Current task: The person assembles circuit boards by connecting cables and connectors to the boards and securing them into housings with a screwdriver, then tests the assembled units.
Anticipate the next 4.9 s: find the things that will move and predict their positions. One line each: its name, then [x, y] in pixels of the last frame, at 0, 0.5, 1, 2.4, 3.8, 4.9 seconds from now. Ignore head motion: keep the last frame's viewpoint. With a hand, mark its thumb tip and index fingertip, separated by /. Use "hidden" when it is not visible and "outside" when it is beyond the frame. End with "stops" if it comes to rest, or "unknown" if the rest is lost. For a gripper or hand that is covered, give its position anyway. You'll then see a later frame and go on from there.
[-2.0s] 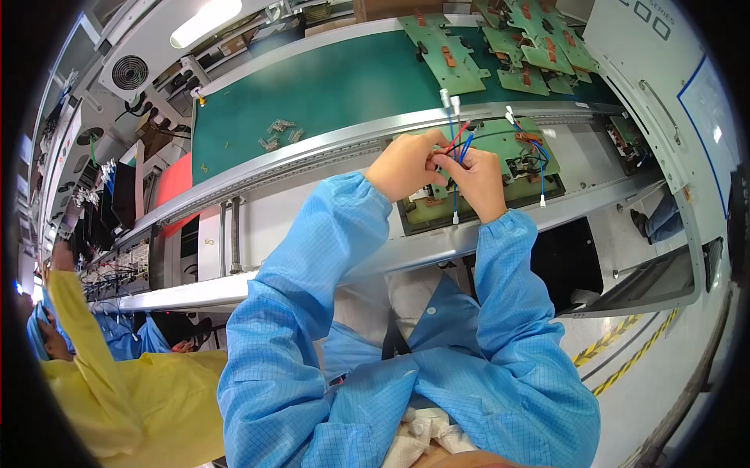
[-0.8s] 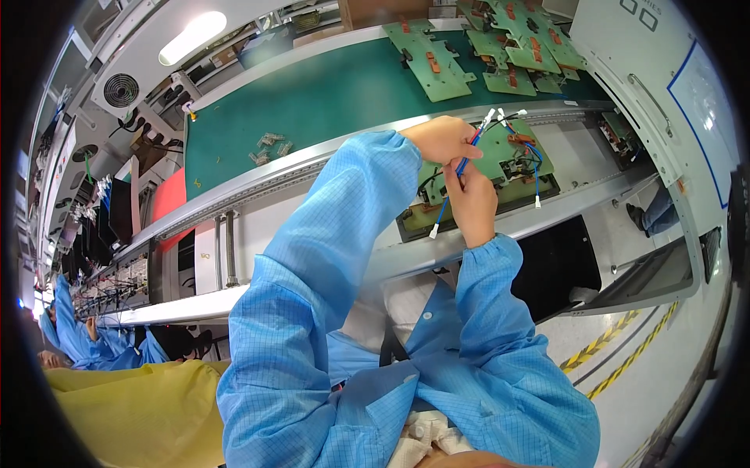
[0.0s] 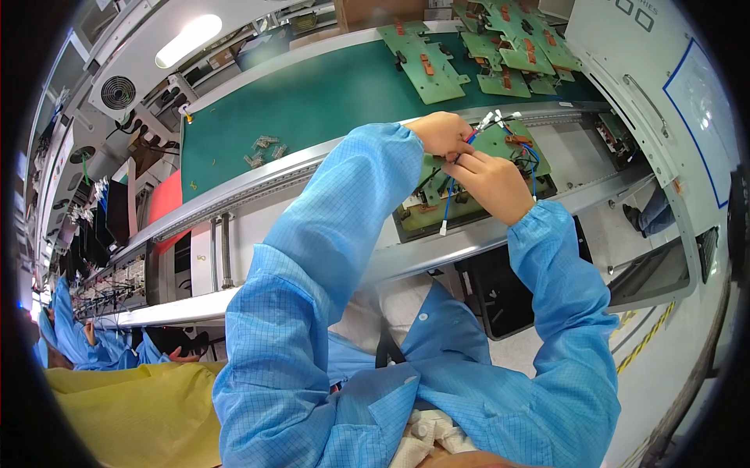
red, blue and black wire bundle: [461, 158] [464, 158] [462, 155] [469, 162] [468, 154] [478, 152]
left hand: [461, 145]/[458, 151] [467, 148]/[464, 154] [468, 147]/[455, 145] [468, 143]/[455, 139] [471, 109]/[463, 103] [474, 109]/[473, 114]
right hand: [467, 177]/[448, 163] [468, 179]/[458, 168] [469, 176]/[459, 166] [477, 173]/[466, 166] [513, 176]/[503, 164] [517, 175]/[509, 166]

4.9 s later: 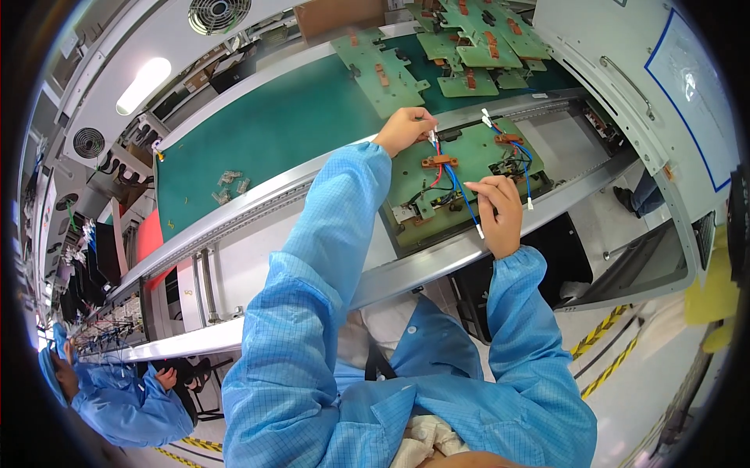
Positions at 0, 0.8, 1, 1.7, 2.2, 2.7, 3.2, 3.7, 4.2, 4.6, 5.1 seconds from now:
left hand: [436, 122]/[436, 127] [446, 130]/[435, 123] [447, 131]/[437, 121] [455, 129]/[445, 129] [433, 108]/[435, 108] [325, 177]/[333, 181] [279, 191]/[286, 192] [286, 192]/[288, 199] [295, 201]/[292, 201] [291, 199]/[292, 200] [297, 201]/[299, 199]
right hand: [482, 195]/[472, 187] [493, 198]/[490, 202] [481, 206]/[484, 214] [481, 193]/[476, 206] [477, 185]/[476, 205] [478, 192]/[472, 196] [473, 199]/[480, 198] [445, 229]/[451, 229] [491, 111]/[492, 101] [501, 119]/[501, 103] [506, 119]/[508, 107]

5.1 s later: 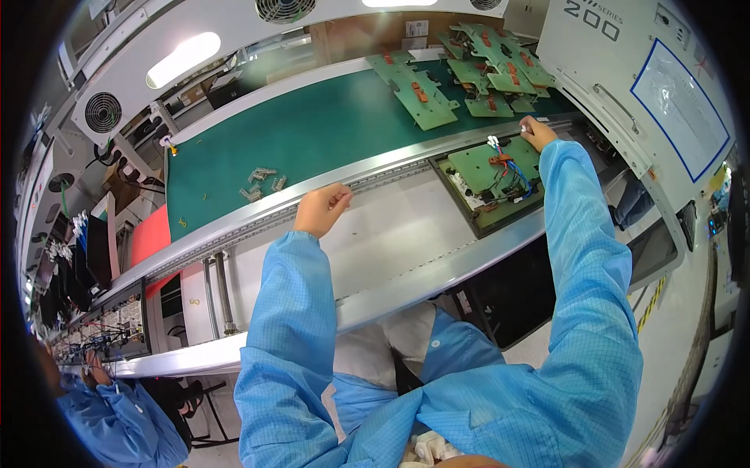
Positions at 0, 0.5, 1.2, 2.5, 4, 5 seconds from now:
black tray with green cover plates: [502, 179] [502, 179] [502, 179] [502, 179] [511, 170] [526, 162]
left hand: [349, 196]/[348, 196] [350, 196]/[348, 196] [351, 198]/[349, 197] [349, 200]/[343, 204] [349, 198]/[345, 204] [309, 177]/[325, 150]
right hand: [522, 135]/[523, 124] [530, 134]/[526, 123] [533, 128]/[531, 123] [565, 168]/[565, 177] [565, 163]/[559, 175] [309, 198]/[297, 182]

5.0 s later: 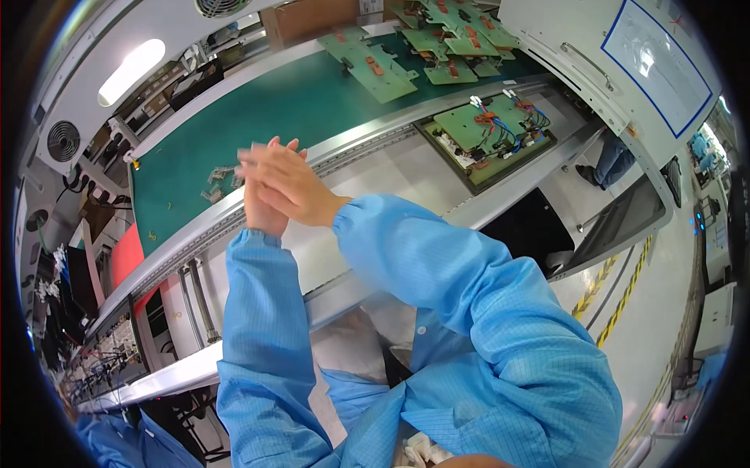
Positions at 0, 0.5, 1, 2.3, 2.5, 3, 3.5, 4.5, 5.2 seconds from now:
left hand: [274, 171]/[288, 140] [276, 161]/[309, 144] [331, 193]/[334, 182] [360, 279]/[359, 274] [357, 279]/[357, 272] [393, 348]/[393, 337] [274, 326]/[276, 312] [296, 361]/[290, 357] [302, 369]/[296, 364]
right hand: [274, 193]/[258, 178] [292, 170]/[279, 159] [324, 199]/[307, 187] [356, 280]/[358, 279] [354, 275]/[355, 274] [407, 325]/[403, 321] [363, 205]/[349, 215] [172, 343]/[184, 356] [168, 353]/[180, 360]

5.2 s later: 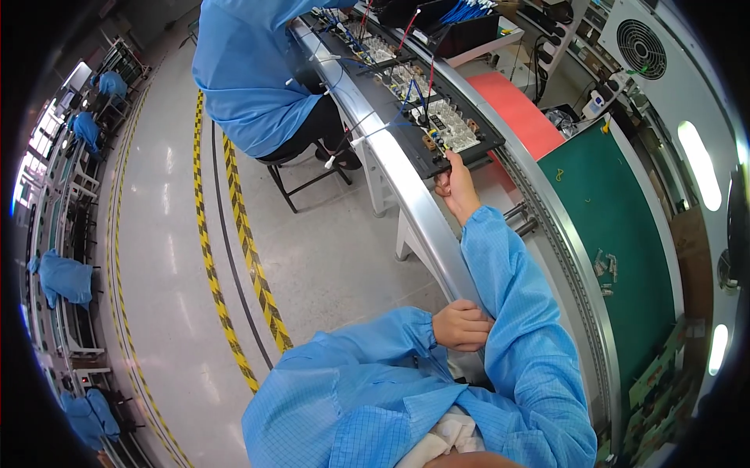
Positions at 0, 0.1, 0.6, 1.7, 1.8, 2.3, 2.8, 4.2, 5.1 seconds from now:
black tray with white display boards: [424, 117] [426, 117] [444, 138] [538, 299] [540, 303] [548, 298] stops
red, blue and black wire bundle: [412, 108] [412, 108] [412, 108] [412, 108] [412, 108] [412, 108] [521, 335] [519, 358] [541, 361]
left hand: [484, 338]/[490, 332] [485, 339]/[490, 333] [486, 345]/[494, 343] [464, 345]/[475, 336] [487, 342]/[495, 333] [518, 386]/[525, 380] [567, 328]/[600, 324] [532, 339]/[546, 339] [535, 331]/[567, 329]
right hand: [448, 151]/[445, 167] [450, 153]/[447, 170] [469, 186]/[464, 204] [559, 358]/[546, 367] [564, 357]/[548, 367] [580, 368]/[583, 359] [557, 350]/[568, 337] [551, 360]/[553, 353] [546, 377]/[548, 367]

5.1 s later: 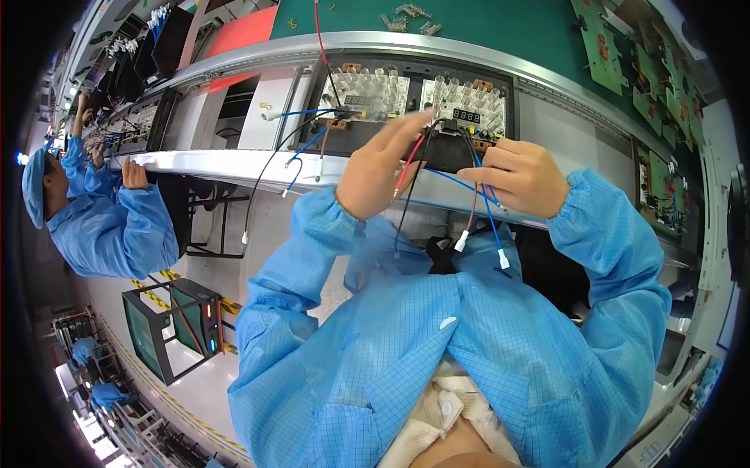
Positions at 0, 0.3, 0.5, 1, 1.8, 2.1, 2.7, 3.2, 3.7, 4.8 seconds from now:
red, blue and black wire bundle: [319, 122] [319, 122] [319, 122] [367, 144] [380, 164] [374, 171] [383, 171] [423, 193] [421, 188] [417, 146]
left hand: [411, 164]/[433, 126] [350, 206]/[361, 178] [310, 266]/[331, 258] [262, 128]/[270, 83] [356, 109]/[359, 95] [312, 118]/[321, 108] [318, 154]/[337, 136] [371, 184]/[383, 169] [383, 182]/[385, 169] [306, 16]/[298, 26]
right hand: [486, 186]/[469, 178] [514, 147]/[487, 137] [458, 92]/[427, 82] [368, 143]/[354, 134] [380, 149]/[373, 145] [377, 148]/[370, 144] [383, 152]/[383, 144] [427, 177]/[425, 173] [426, 172]/[423, 170] unknown

